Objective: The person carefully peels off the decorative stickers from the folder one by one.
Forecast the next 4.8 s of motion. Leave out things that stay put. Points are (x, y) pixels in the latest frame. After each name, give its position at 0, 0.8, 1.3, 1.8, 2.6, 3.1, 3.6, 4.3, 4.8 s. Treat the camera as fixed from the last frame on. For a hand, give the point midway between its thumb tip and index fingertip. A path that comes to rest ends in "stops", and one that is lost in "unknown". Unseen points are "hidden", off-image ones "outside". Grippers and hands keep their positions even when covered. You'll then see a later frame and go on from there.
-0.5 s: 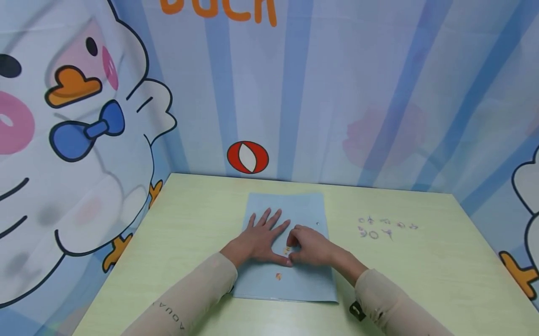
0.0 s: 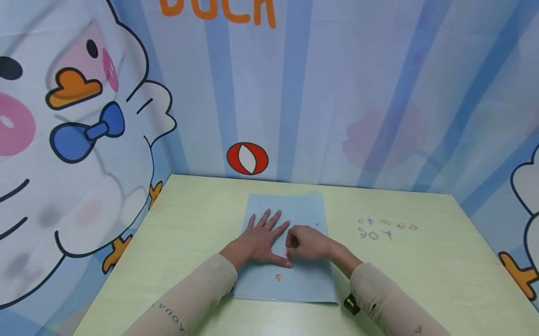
small pale orange sticker: (287, 251) (286, 252) (290, 248) (308, 239) (371, 220) (402, 233) (403, 237) stops
right hand: (286, 244) (288, 240) (290, 239) (307, 232) (365, 213) (394, 227) (395, 234) (395, 235) (391, 231)

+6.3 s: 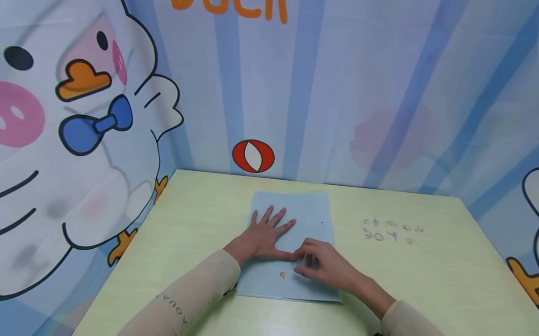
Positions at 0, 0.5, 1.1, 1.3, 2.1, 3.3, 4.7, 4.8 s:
right hand: (291, 256) (281, 268) (281, 267) (281, 267) (282, 269) (281, 268) (283, 265) (284, 264)

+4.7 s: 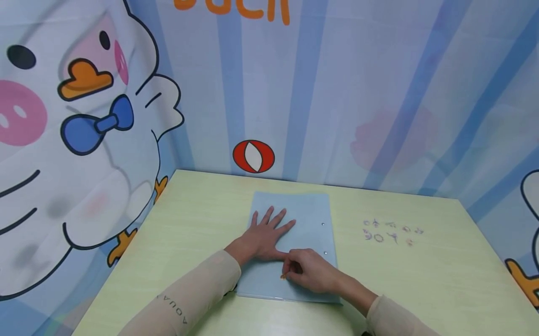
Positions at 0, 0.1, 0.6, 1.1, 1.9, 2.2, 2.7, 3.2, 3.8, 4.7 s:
small bright orange sticker: (283, 276) (285, 277) (315, 251) (343, 226) (411, 226) (424, 237) (426, 243) stops
right hand: (284, 266) (284, 265) (312, 243) (343, 222) (401, 221) (413, 229) (416, 235) stops

